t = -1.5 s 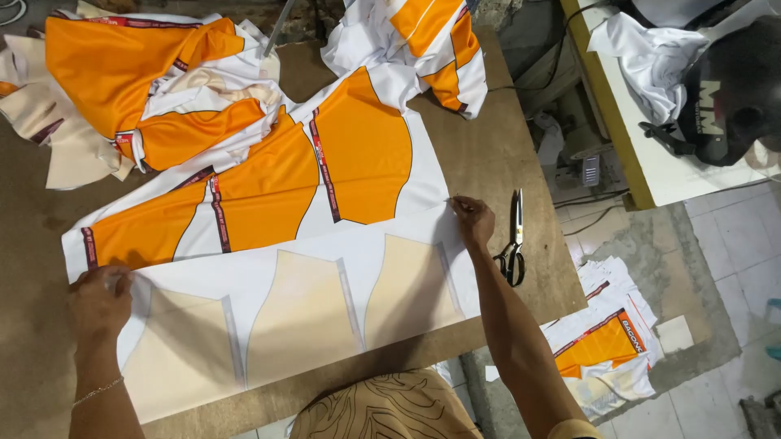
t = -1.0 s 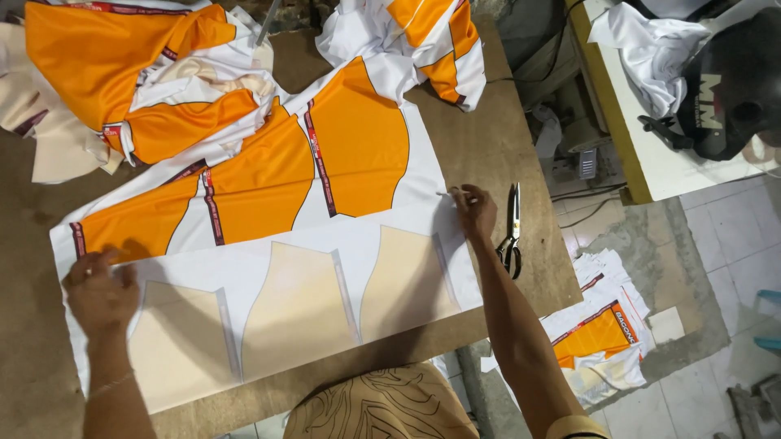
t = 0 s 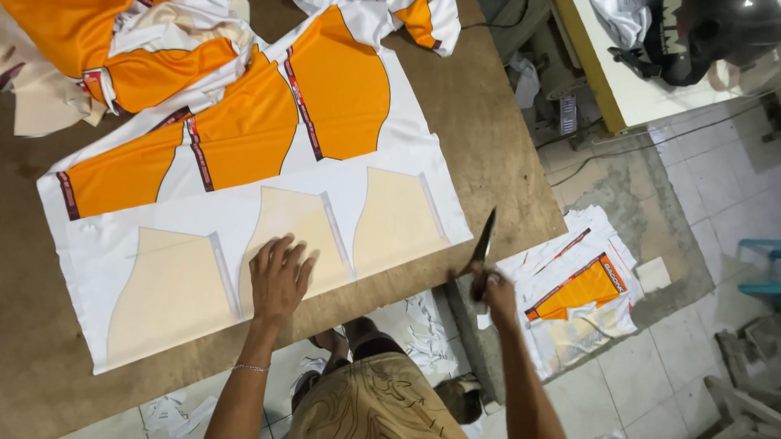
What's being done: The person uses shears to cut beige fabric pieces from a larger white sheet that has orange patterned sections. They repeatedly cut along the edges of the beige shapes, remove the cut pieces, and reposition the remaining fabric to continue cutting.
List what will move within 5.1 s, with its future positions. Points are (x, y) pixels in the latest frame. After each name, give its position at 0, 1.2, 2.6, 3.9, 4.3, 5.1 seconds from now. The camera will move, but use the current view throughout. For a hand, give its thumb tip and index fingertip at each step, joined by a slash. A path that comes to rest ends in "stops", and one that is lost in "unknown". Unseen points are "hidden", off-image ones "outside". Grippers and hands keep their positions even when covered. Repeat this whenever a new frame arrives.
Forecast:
black-handled shears: (481, 254) (365, 317) (348, 260) (367, 227) (375, 217) (467, 270)
left hand: (313, 261)/(304, 247) (306, 260)/(303, 248) (309, 259)/(302, 247) (314, 260)/(304, 247) (313, 260)/(304, 247) (350, 252)/(338, 235)
right hand: (486, 276)/(481, 268) (358, 345)/(370, 348) (336, 269)/(331, 302) (361, 230)/(363, 251) (371, 213)/(371, 235) (465, 297)/(472, 286)

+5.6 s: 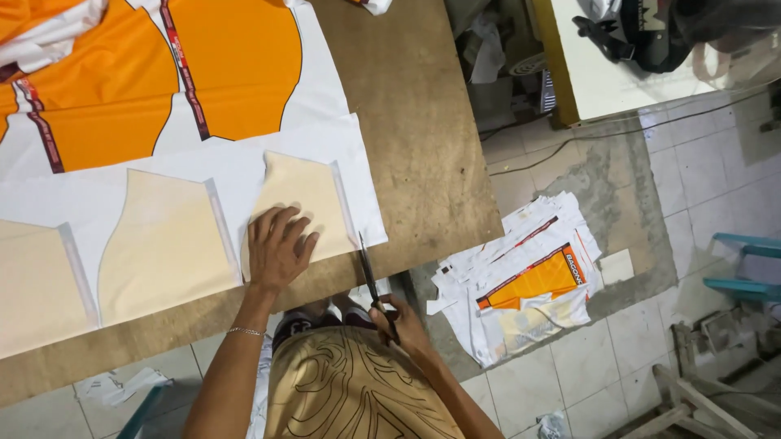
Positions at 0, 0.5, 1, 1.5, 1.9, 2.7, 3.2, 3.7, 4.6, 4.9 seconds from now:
black-handled shears: (372, 287) (369, 279) (368, 274) (363, 253) (359, 234) (400, 185) (374, 150) (379, 166) (342, 164) (340, 158)
left hand: (317, 234)/(308, 222) (319, 238)/(309, 224) (326, 246)/(310, 224) (329, 245)/(310, 222) (329, 244)/(310, 222) (332, 244)/(313, 220) (343, 232)/(319, 208) stops
right hand: (366, 313)/(370, 308) (359, 308)/(370, 302) (351, 297)/(369, 293) (345, 274)/(362, 270) (348, 256)/(361, 248) (419, 213)/(420, 191) (395, 171)/(380, 132) (395, 187)/(395, 170) (356, 194)/(368, 173) (351, 187)/(360, 168)

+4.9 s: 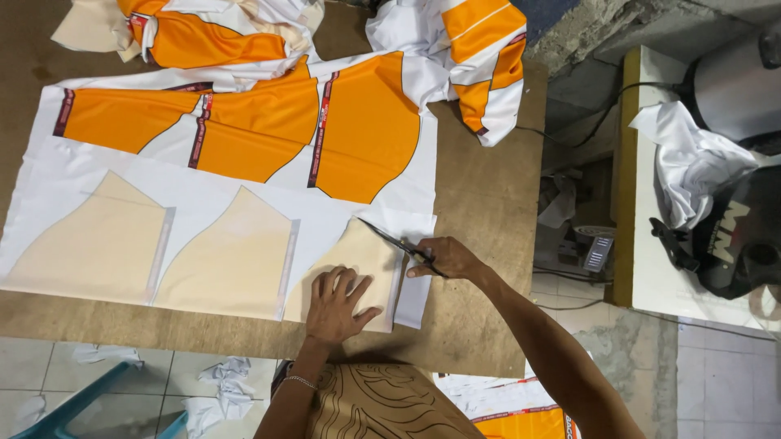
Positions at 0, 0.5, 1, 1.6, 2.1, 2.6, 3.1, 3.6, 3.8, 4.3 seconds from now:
black-handled shears: (405, 245) (400, 241) (411, 261) (441, 238) (450, 241) (454, 211) (438, 247) (441, 275) (438, 276) (438, 290)
white fabric sheet with orange panels: (242, 180) (242, 180) (242, 180) (242, 180) (242, 180) (267, 185) (299, 191) (296, 188) (294, 188) (279, 193)
beige fabric piece: (351, 278) (351, 278) (348, 278) (363, 300) outside outside stops
left hand: (379, 309)/(371, 278) (379, 309)/(369, 279) (350, 296)/(353, 290) (362, 293)/(369, 269) (302, 221)/(280, 180) (334, 248)/(317, 208) (262, 238)/(242, 216) (127, 278)/(112, 272) (114, 279)/(92, 270) (106, 282)/(96, 279)
right hand: (406, 274)/(417, 259) (402, 267)/(410, 251) (418, 297)/(426, 275) (434, 269)/(454, 248) (447, 268)/(455, 250) (451, 240)/(463, 226) (437, 279)/(450, 257) (427, 307)/(440, 301) (406, 310)/(417, 309) (354, 310)/(359, 311)

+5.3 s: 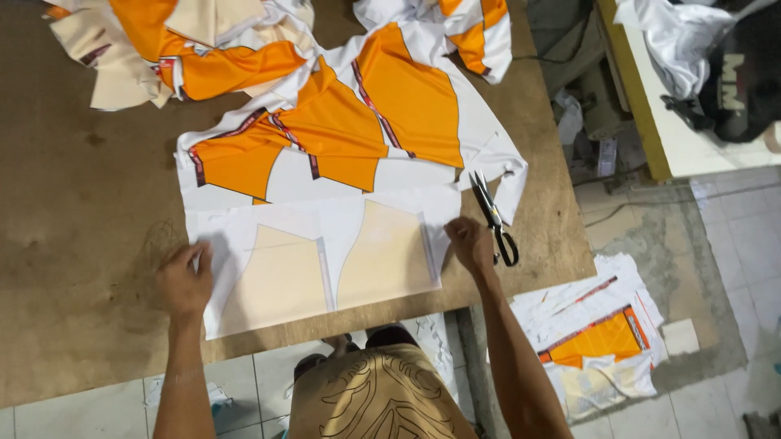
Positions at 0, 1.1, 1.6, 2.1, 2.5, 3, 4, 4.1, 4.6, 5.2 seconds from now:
black-handled shears: (495, 222) (495, 222) (491, 219) (488, 224) (489, 269) (444, 318) (437, 293) (438, 294) (435, 279) (436, 252)
left hand: (207, 251)/(205, 246) (201, 213)/(203, 212) (323, 255)/(316, 240) (431, 322)/(422, 289) (434, 316)/(427, 283) (402, 274)/(397, 234) stops
right hand: (447, 226)/(449, 224) (442, 182)/(443, 180) (499, 247)/(504, 240) (485, 257)/(496, 250) (483, 291)/(491, 280) (444, 340)/(445, 340) (429, 307)/(438, 311) (427, 312)/(438, 313) (422, 293)/(436, 295) (425, 256)/(433, 265)

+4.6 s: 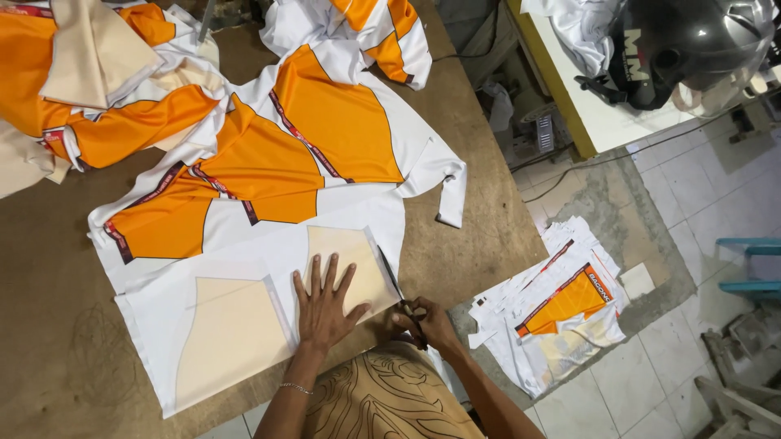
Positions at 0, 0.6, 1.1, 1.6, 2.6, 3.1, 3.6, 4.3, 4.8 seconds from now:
black-handled shears: (402, 299) (396, 274) (401, 264) (401, 209) (386, 229) (377, 223) (360, 219) (340, 223) (319, 208)
left hand: (371, 305)/(354, 264) (373, 304)/(355, 263) (374, 304)/(356, 263) (382, 279)/(358, 261) stops
right hand: (391, 318)/(406, 315) (386, 281)/(397, 285) (397, 279)/(406, 270) (423, 229)/(407, 197) (403, 252)/(404, 224) (391, 242)/(393, 229) (374, 240)/(378, 225) (351, 235)/(356, 227) (333, 218)/(336, 213)

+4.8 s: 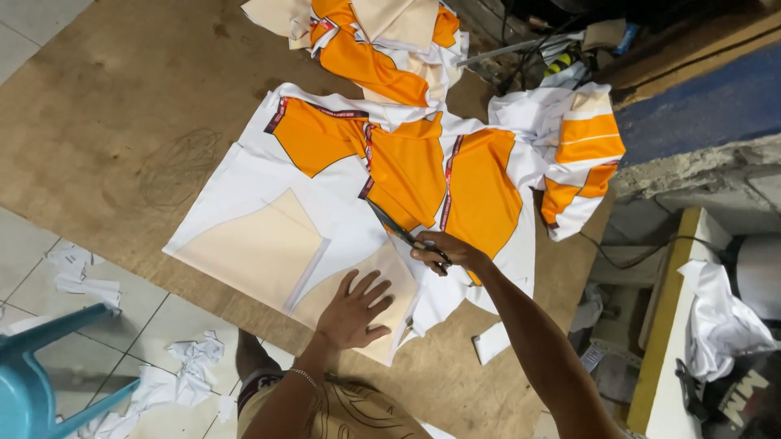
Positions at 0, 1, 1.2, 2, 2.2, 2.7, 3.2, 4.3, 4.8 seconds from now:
black-handled shears: (410, 237) (389, 207) (378, 206) (342, 207) (330, 201) (313, 184) (291, 135) (383, 377) (374, 402)
white fabric sheet with orange panels: (381, 210) (381, 210) (381, 210) (381, 210) (381, 210) (381, 210) (381, 210) (437, 186) (437, 189)
left hand: (391, 329)/(390, 299) (391, 334)/(389, 302) (394, 337)/(389, 305) (300, 239)/(278, 217) (299, 237)/(279, 215) (295, 233)/(280, 217) (295, 238)/(276, 215) (439, 181)/(432, 157) (270, 277)/(273, 262)
right hand: (410, 254)/(412, 252) (397, 223)/(404, 221) (386, 220)/(390, 218) (329, 230)/(336, 216) (317, 219)/(329, 214) (309, 196)/(317, 198) (302, 139)/(314, 147) (360, 391)/(376, 393) (352, 418)/(370, 411)

